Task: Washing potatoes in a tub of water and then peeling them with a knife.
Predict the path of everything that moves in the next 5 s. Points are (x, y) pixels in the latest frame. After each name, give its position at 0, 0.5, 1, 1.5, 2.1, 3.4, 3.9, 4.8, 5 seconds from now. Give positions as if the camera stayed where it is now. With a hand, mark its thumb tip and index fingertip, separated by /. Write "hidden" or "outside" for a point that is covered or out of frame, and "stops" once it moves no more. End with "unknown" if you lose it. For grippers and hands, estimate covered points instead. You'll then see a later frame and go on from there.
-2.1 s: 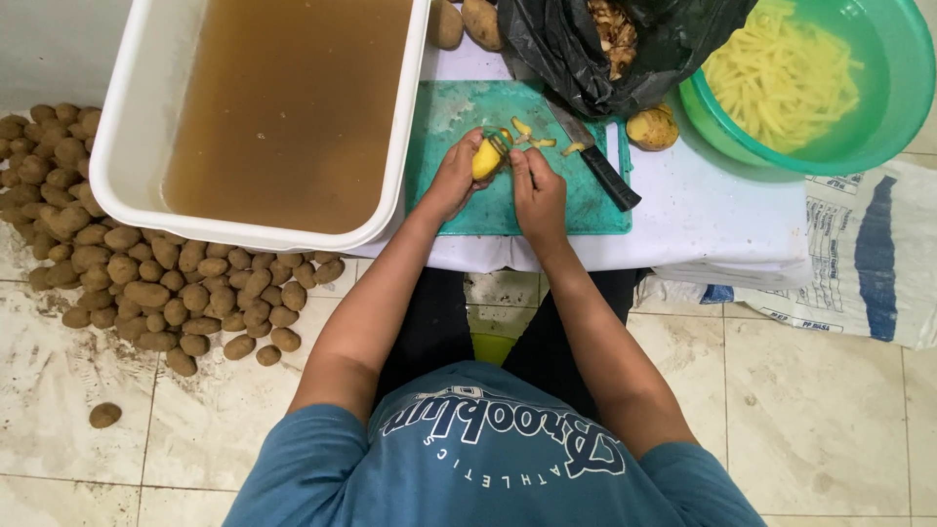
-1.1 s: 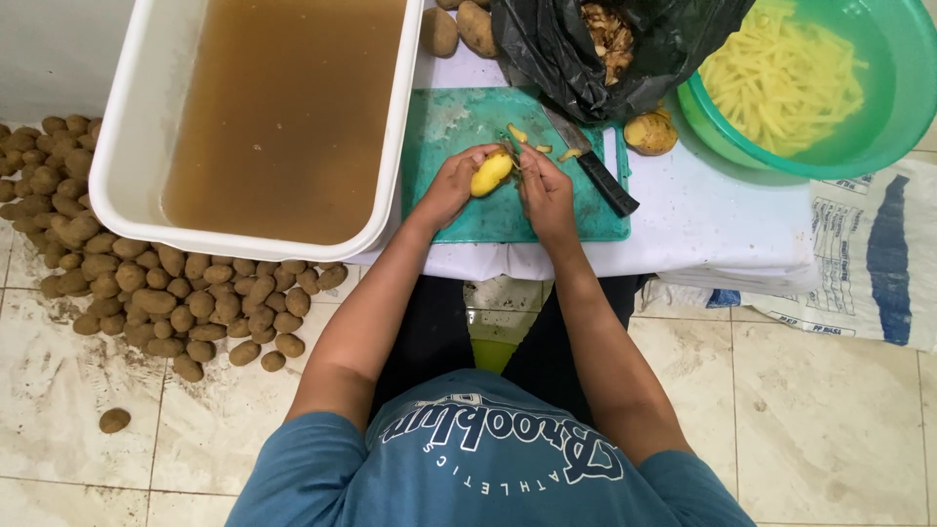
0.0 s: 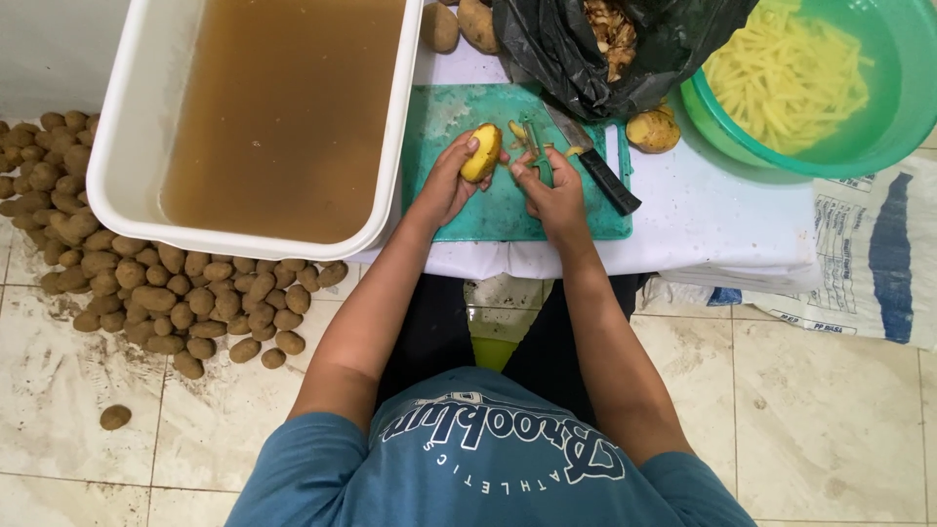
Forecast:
partly peeled potato: (482, 152) (477, 149) (479, 146) (487, 156) (488, 166) (490, 167) (490, 171) (485, 163) (482, 160)
green vegetable peeler: (536, 148) (525, 150) (528, 147) (508, 153) (500, 155) (520, 151) (507, 152) (523, 157) (484, 170)
left hand: (474, 140)/(492, 129) (470, 135)/(487, 120) (461, 131)/(481, 121) (477, 138)/(492, 120) (468, 136)/(501, 161) (472, 133)/(497, 152) (477, 138)/(500, 158) (464, 131)/(488, 150) (457, 127)/(488, 147)
right hand: (518, 165)/(519, 162) (506, 177)/(527, 152) (522, 183)/(539, 156) (517, 159)/(518, 159) (517, 156)/(505, 165) (536, 155)/(518, 142) (515, 166)/(511, 141) (524, 171)/(528, 132) (501, 175)/(505, 131)

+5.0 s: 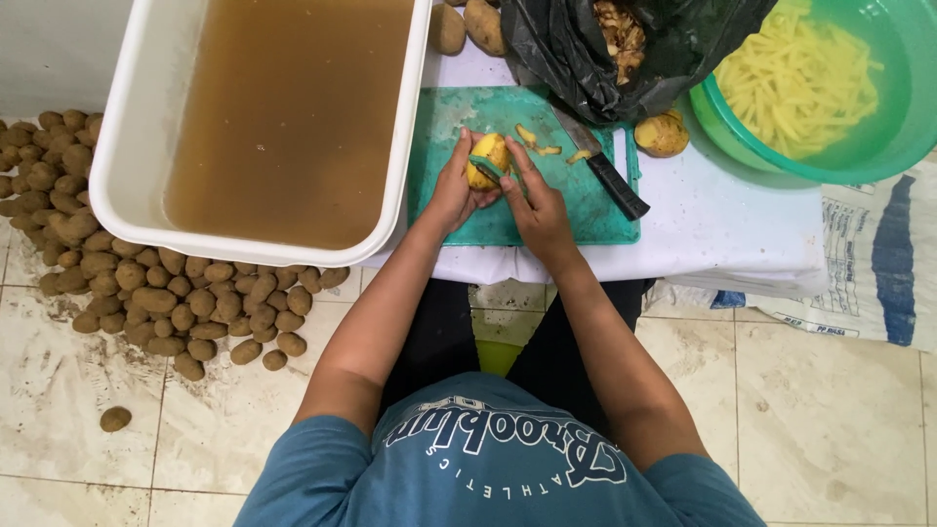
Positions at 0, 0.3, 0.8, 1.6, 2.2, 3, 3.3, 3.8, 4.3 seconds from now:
partly peeled potato: (488, 161) (489, 166) (490, 167) (500, 175) (497, 163) (507, 177) (498, 169) (501, 173) (507, 181)
green vegetable peeler: (490, 171) (498, 164) (497, 169) (521, 147) (504, 160) (533, 144) (539, 146) (522, 159) (529, 154)
left hand: (462, 128)/(494, 148) (476, 137)/(492, 148) (478, 139)/(494, 150) (492, 146)/(504, 158) (480, 134)/(505, 137) (496, 148)/(516, 151) (485, 139)/(512, 140) (487, 143)/(509, 145) (495, 157)/(515, 151)
right hand: (507, 177)/(512, 132) (514, 168)/(509, 134) (515, 175)/(513, 138) (532, 157)/(528, 142) (521, 168)/(529, 128) (538, 152)/(527, 144) (553, 155)/(541, 139) (538, 161)/(527, 141) (540, 161)/(528, 145)

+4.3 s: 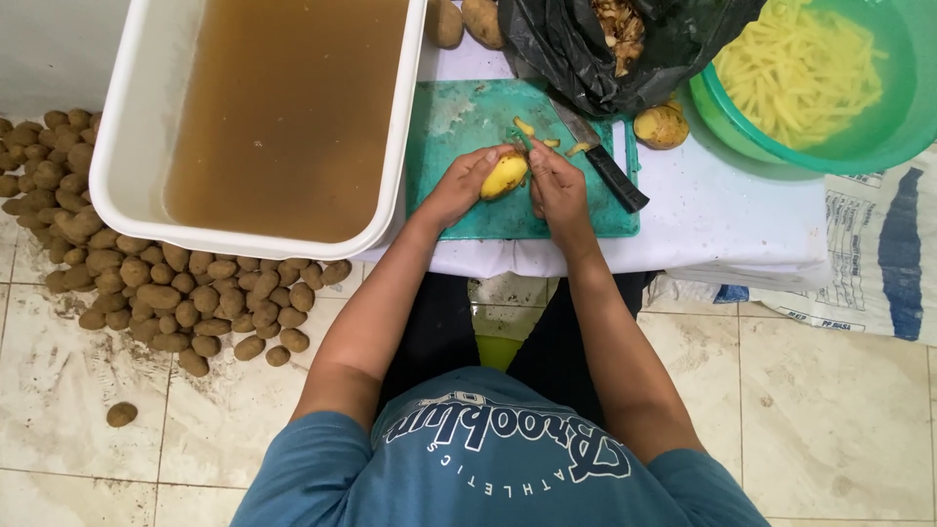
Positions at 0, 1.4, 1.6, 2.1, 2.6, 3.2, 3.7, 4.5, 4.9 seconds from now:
green vegetable peeler: (527, 148) (518, 151) (516, 148) (515, 153) (519, 155) (528, 158) (508, 157) (512, 148) (531, 147)
left hand: (493, 151)/(513, 145) (516, 192)/(513, 158) (517, 200)/(517, 162) (513, 190)/(509, 154) (520, 200)/(514, 171) (521, 194)/(516, 162) (513, 188)/(508, 163) (519, 199)/(512, 170) (516, 201)/(515, 167)
right hand: (538, 156)/(527, 140) (528, 163)/(520, 151) (530, 155)/(519, 149) (528, 167)/(519, 148) (531, 169)/(520, 154) (549, 160)/(532, 138) (526, 169)/(513, 144) (530, 163)/(521, 152) (547, 151)/(524, 165)

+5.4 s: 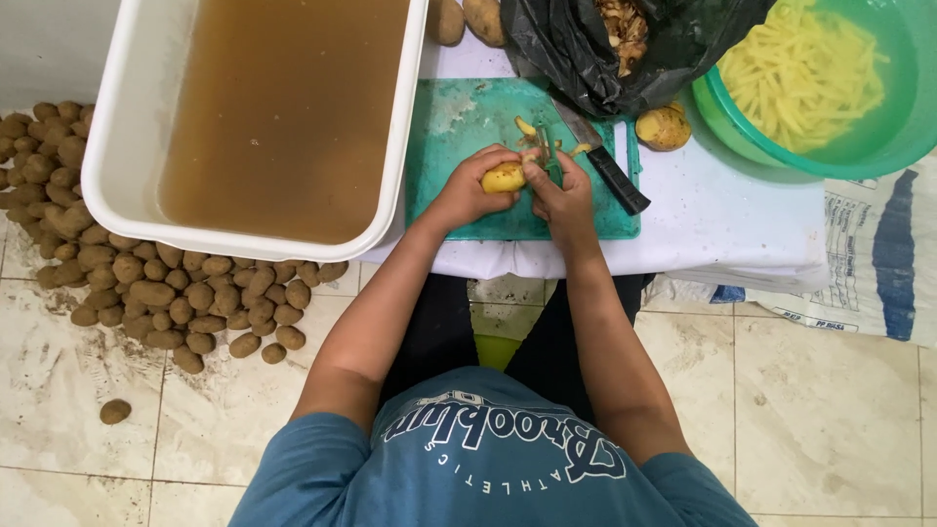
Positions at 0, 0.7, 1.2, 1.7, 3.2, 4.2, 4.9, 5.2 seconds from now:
partly peeled potato: (504, 177) (473, 142) (493, 152) (496, 159) (499, 166) (496, 161) (501, 165) (501, 166)
green vegetable peeler: (546, 151) (530, 144) (505, 151) (513, 144) (510, 152) (540, 148) (502, 157) (502, 156)
left hand: (523, 200)/(524, 163) (454, 126)/(479, 119) (477, 137)/(495, 126) (477, 137)/(505, 136) (485, 143)/(508, 145) (470, 138)/(503, 147) (472, 138)/(500, 159) (475, 138)/(501, 163)
right hand: (525, 164)/(525, 157) (513, 166)/(534, 143) (526, 158)/(518, 138) (526, 154)/(520, 133) (523, 160)/(516, 135) (529, 157)/(528, 144) (518, 163)/(518, 131) (514, 166)/(514, 132)

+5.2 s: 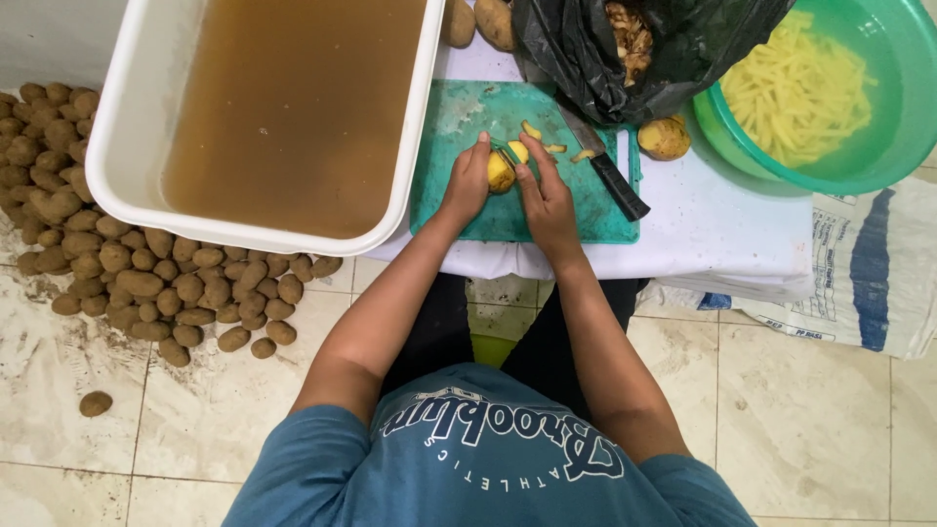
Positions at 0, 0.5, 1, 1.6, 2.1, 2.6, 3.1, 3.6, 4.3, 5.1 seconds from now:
partly peeled potato: (505, 167) (505, 167) (508, 170) (507, 166) (507, 170) (513, 171) (510, 170) (494, 152) (510, 167) (511, 160)
green vegetable peeler: (509, 157) (511, 153) (510, 158) (509, 152) (512, 153) (545, 142) (573, 142) (546, 150) (578, 136) (557, 149)
left hand: (480, 137)/(505, 163) (487, 138)/(507, 163) (485, 142)/(511, 162) (488, 141)/(508, 164) (493, 146)/(512, 162) (496, 146)/(520, 154) (493, 147)/(517, 153) (507, 164)/(493, 128) (526, 182)/(512, 147) (505, 176)/(493, 119)
right hand: (521, 167)/(522, 133) (523, 165)/(519, 133) (526, 167)/(517, 136) (523, 163)/(517, 130) (527, 161)/(519, 135) (555, 158)/(550, 136) (550, 153)/(550, 153) (532, 173)/(546, 150) (560, 148)/(572, 138) (529, 168)/(553, 142)

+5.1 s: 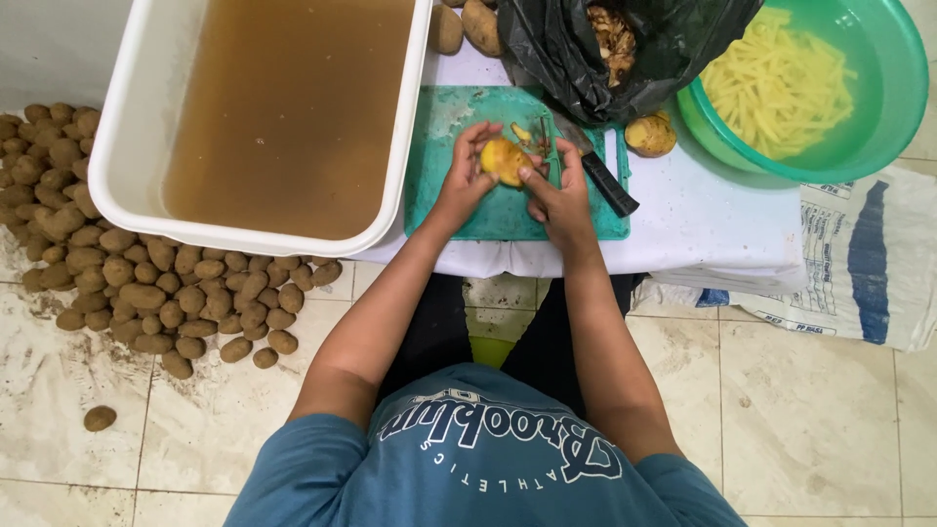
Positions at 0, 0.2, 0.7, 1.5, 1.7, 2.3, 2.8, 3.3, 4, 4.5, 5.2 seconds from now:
partly peeled potato: (505, 161) (516, 182) (491, 157) (488, 156) (486, 151) (489, 153) (492, 162) (495, 167) (490, 161) (495, 170) (490, 171)
green vegetable peeler: (550, 149) (551, 149) (543, 152) (488, 163) (488, 160) (494, 155) (502, 152) (509, 154) (494, 160) (532, 150) (506, 159)
left hand: (500, 176)/(487, 120) (514, 175)/(512, 143) (488, 150)/(494, 130) (470, 128)/(487, 134) (469, 128)/(488, 128) (471, 132)/(489, 127) (477, 134)/(494, 131) (480, 139)/(501, 132) (475, 138)/(493, 130) (480, 144)/(497, 140) (480, 141)/(487, 150)
right hand: (523, 169)/(546, 143) (527, 170)/(548, 146) (553, 148)/(556, 139) (506, 169)/(505, 181) (510, 165)/(506, 181) (514, 162)/(510, 177) (521, 158)/(513, 175) (528, 160)/(520, 184) (507, 170)/(507, 188) (550, 152)/(537, 173) (521, 164)/(512, 142)

